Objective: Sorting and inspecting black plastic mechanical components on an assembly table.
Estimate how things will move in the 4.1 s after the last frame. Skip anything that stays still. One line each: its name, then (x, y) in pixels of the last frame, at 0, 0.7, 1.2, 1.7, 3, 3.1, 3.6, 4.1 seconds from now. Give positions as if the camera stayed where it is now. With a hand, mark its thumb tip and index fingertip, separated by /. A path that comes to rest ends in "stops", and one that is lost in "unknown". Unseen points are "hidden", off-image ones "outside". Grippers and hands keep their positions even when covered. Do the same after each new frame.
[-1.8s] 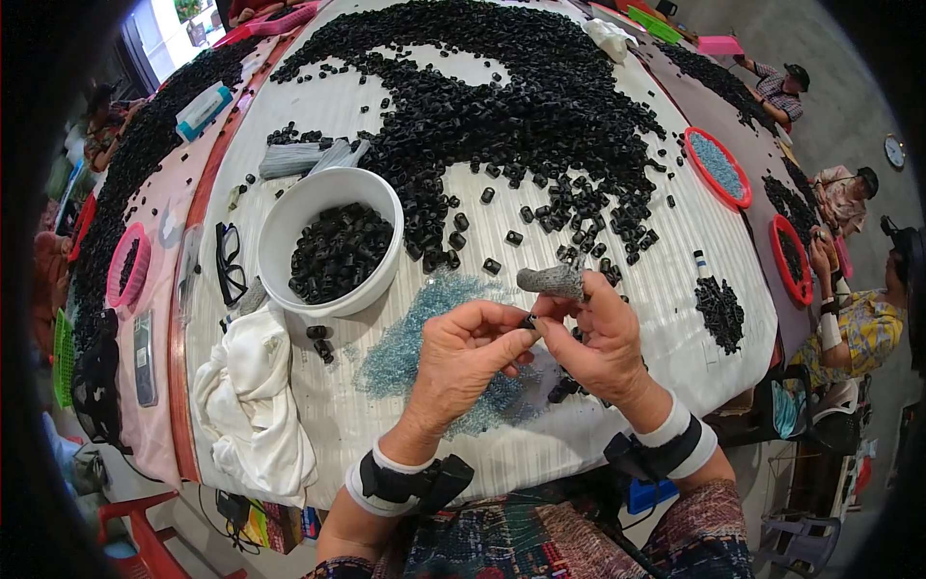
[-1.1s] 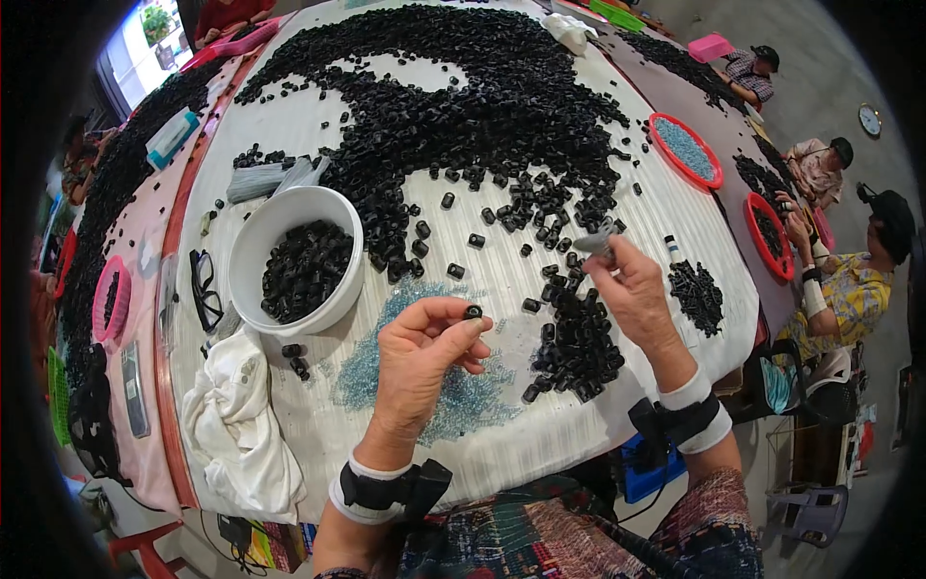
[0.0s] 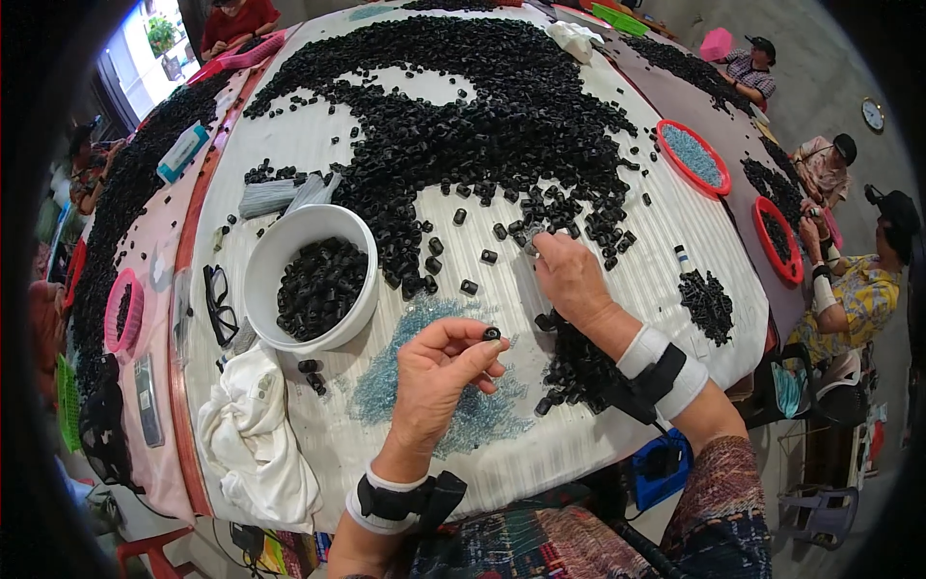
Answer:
black plastic cap: (492, 334) (497, 337) (499, 336) (497, 334) (497, 343) (499, 344) (506, 351) (459, 316)
left hand: (490, 345)/(486, 330) (500, 347)/(495, 334) (499, 347)/(497, 332) (498, 341)/(498, 333) (493, 349)/(497, 343) (494, 350)/(498, 344) (495, 349)/(502, 352) (464, 328)/(471, 321)
right hand: (544, 259)/(545, 252) (525, 307)/(529, 293) (520, 327)/(522, 317) (517, 331)/(519, 324) (497, 364)/(509, 341) (500, 363)/(510, 344) (509, 362)/(519, 350) (585, 277)/(593, 268)

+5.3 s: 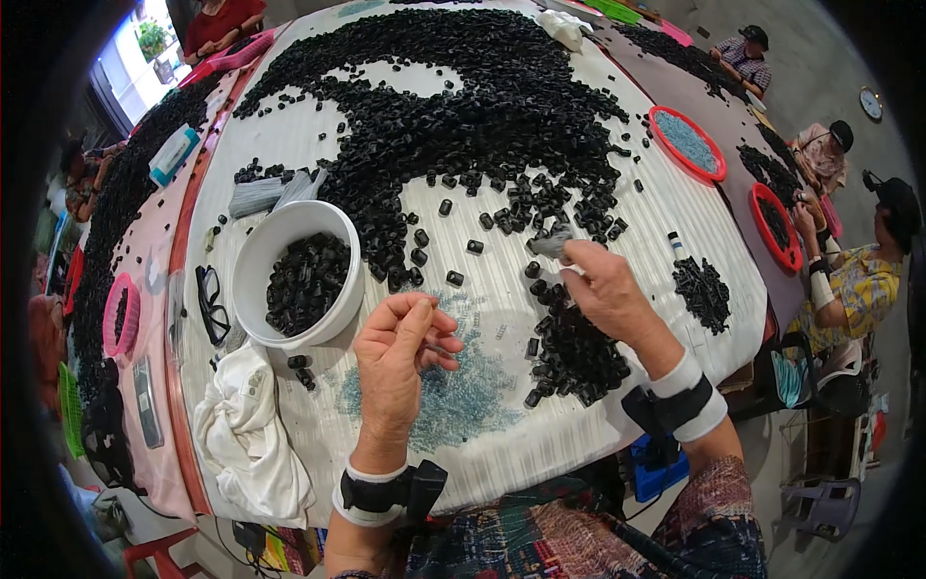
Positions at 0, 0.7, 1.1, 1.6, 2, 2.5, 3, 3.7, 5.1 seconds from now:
small pile of black plastic caps: (577, 352) (564, 340) (579, 349) (567, 367) stops
left hand: (414, 302)/(432, 301) (442, 315)/(443, 307) (445, 319)/(444, 310) unknown
right hand: (563, 272)/(561, 260) (585, 372)/(585, 358) (587, 320)/(587, 307) (564, 284)/(558, 272) (565, 251)/(551, 232) (521, 241)/(509, 223) (561, 284)/(557, 263) (541, 305)/(536, 283) (515, 295)/(501, 272)

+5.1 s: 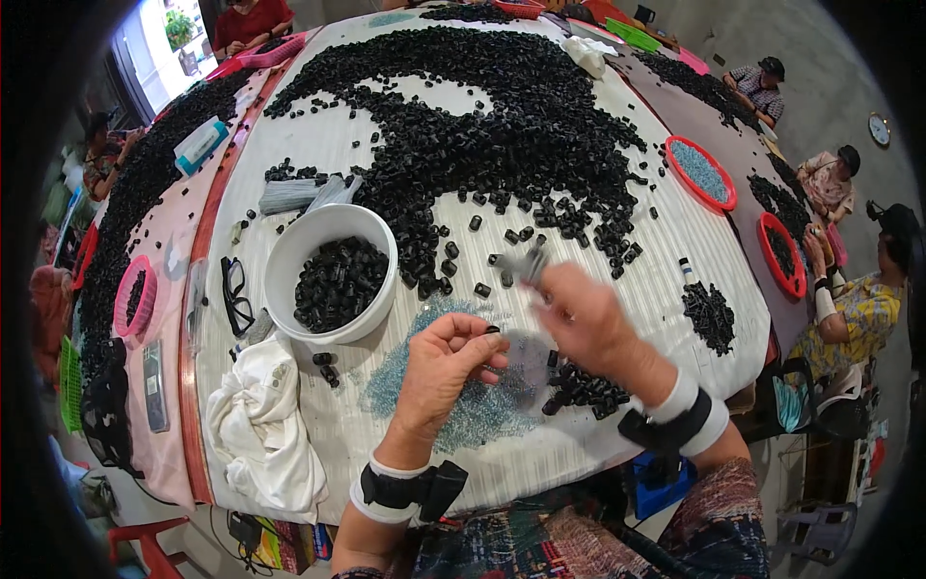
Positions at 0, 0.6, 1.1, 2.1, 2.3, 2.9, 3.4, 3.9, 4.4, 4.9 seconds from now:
black plastic cap: (492, 330) (484, 321) (477, 315) (509, 330) (508, 330) (490, 315) (502, 320) stops
left hand: (491, 335)/(492, 325) (482, 329)/(482, 320) (474, 320)/(476, 313) (505, 340)/(504, 329) (508, 341)/(506, 328) (482, 325)/(489, 311) (494, 331)/(497, 317) (508, 339)/(508, 324) stops
right hand: (543, 308)/(533, 286) (549, 235)/(549, 230) (551, 316)/(548, 303) (533, 331)/(514, 317) (535, 334)/(518, 316) (558, 304)/(562, 296) (552, 319)/(549, 316) (533, 316)/(541, 307) (526, 320)/(536, 313) (528, 328)/(528, 321)

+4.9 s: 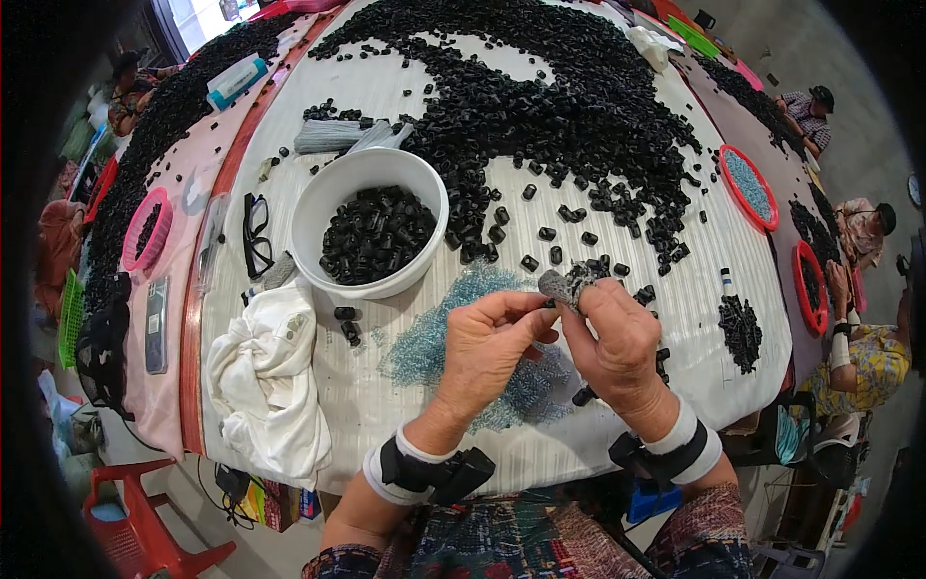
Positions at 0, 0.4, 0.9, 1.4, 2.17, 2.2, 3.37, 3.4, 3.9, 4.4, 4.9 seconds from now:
small pile of black plastic caps: (616, 373) (616, 373) (616, 373) (616, 373) (616, 373) (616, 373) (616, 373) (616, 373) (616, 373) (615, 347) (624, 331)
left hand: (549, 312)/(550, 302) (549, 320)/(550, 316) (538, 315)/(544, 313) (544, 313)/(550, 315) (500, 282)/(504, 274) (474, 265)/(477, 256) (413, 253)/(434, 253) (414, 253)/(434, 253) (436, 256)/(452, 262) (453, 258)/(463, 261) (462, 265)/(471, 268)
right hand: (574, 310)/(577, 303) (571, 322)/(572, 313) (538, 339)/(563, 312) (562, 328)/(574, 311) (605, 295)/(618, 275) (616, 284)/(627, 262) (515, 224)/(506, 203) (521, 222)/(513, 202) (520, 240)/(509, 221) (591, 358)/(598, 331) (607, 373)/(614, 340)

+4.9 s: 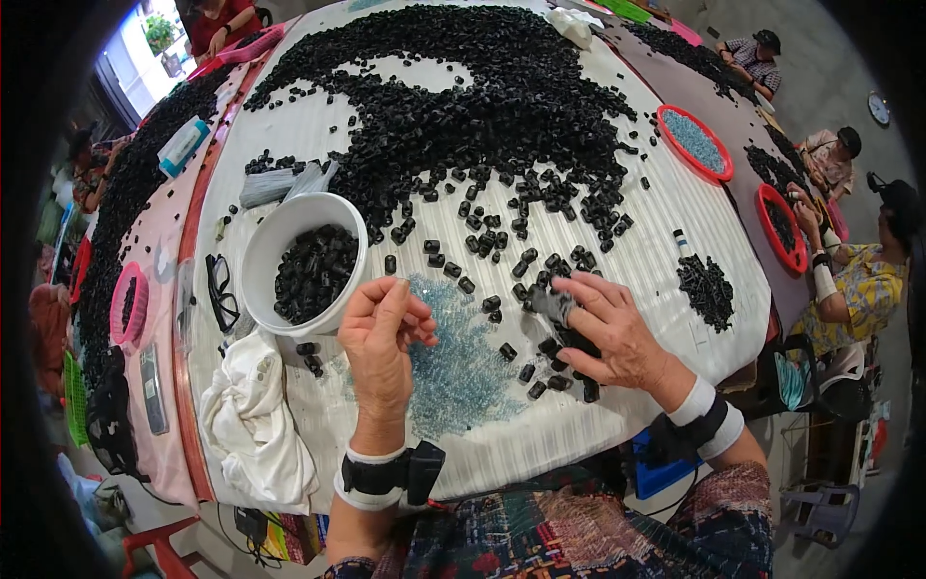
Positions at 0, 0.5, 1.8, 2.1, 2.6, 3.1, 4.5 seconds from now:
black plastic cap: hidden hidden hidden hidden (498, 320) (459, 290) (485, 312)
small pile of black plastic caps: (570, 316) (555, 272) (554, 260) stops
left hand: (393, 285)/(404, 285) (401, 283)/(410, 283) (424, 285)/(429, 283) (446, 294)/(450, 288) (482, 318)/(490, 306) (449, 300)/(456, 286) (485, 322)/(481, 307)
right hand: (566, 360)/(567, 326) (567, 338)/(565, 320) (552, 292)/(542, 277) (537, 294)/(517, 283) (508, 327)/(503, 285) (547, 314)/(540, 298) (543, 321)/(529, 298)

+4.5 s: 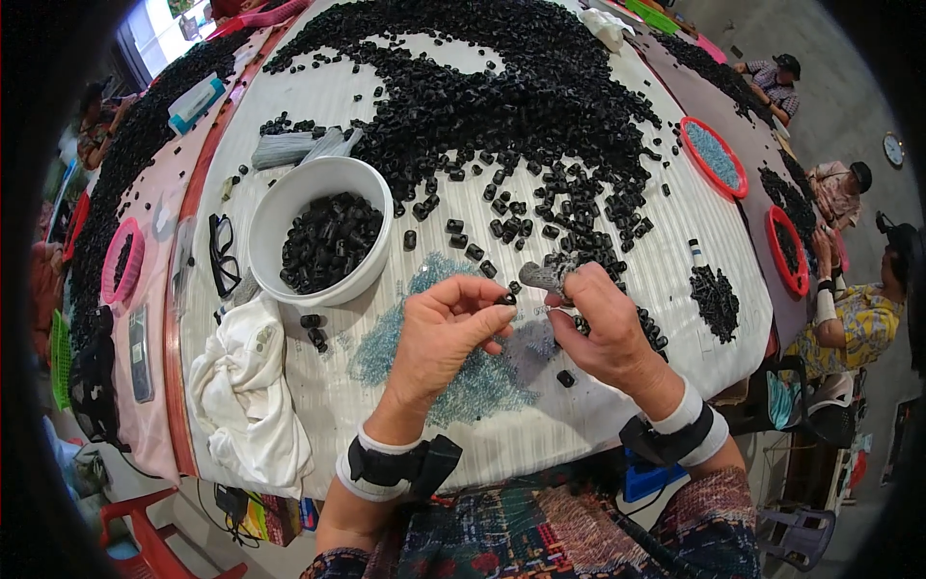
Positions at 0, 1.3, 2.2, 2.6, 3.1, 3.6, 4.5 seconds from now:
black plastic cap: (508, 300) (513, 302) (509, 300) (481, 274) (482, 273) (507, 293) (507, 289)
left hand: (508, 310)/(503, 295) (514, 315)/(507, 299) (508, 311)/(506, 294) (475, 285)/(478, 271) (477, 284)/(479, 270) (503, 302)/(503, 288) (503, 301)/(503, 285)
right hand: (563, 314)/(555, 290) (542, 308)/(536, 289) (537, 302)/(534, 290) (546, 278)/(550, 270) (526, 294)/(515, 276) (534, 283)/(531, 266) (526, 288)/(536, 282)

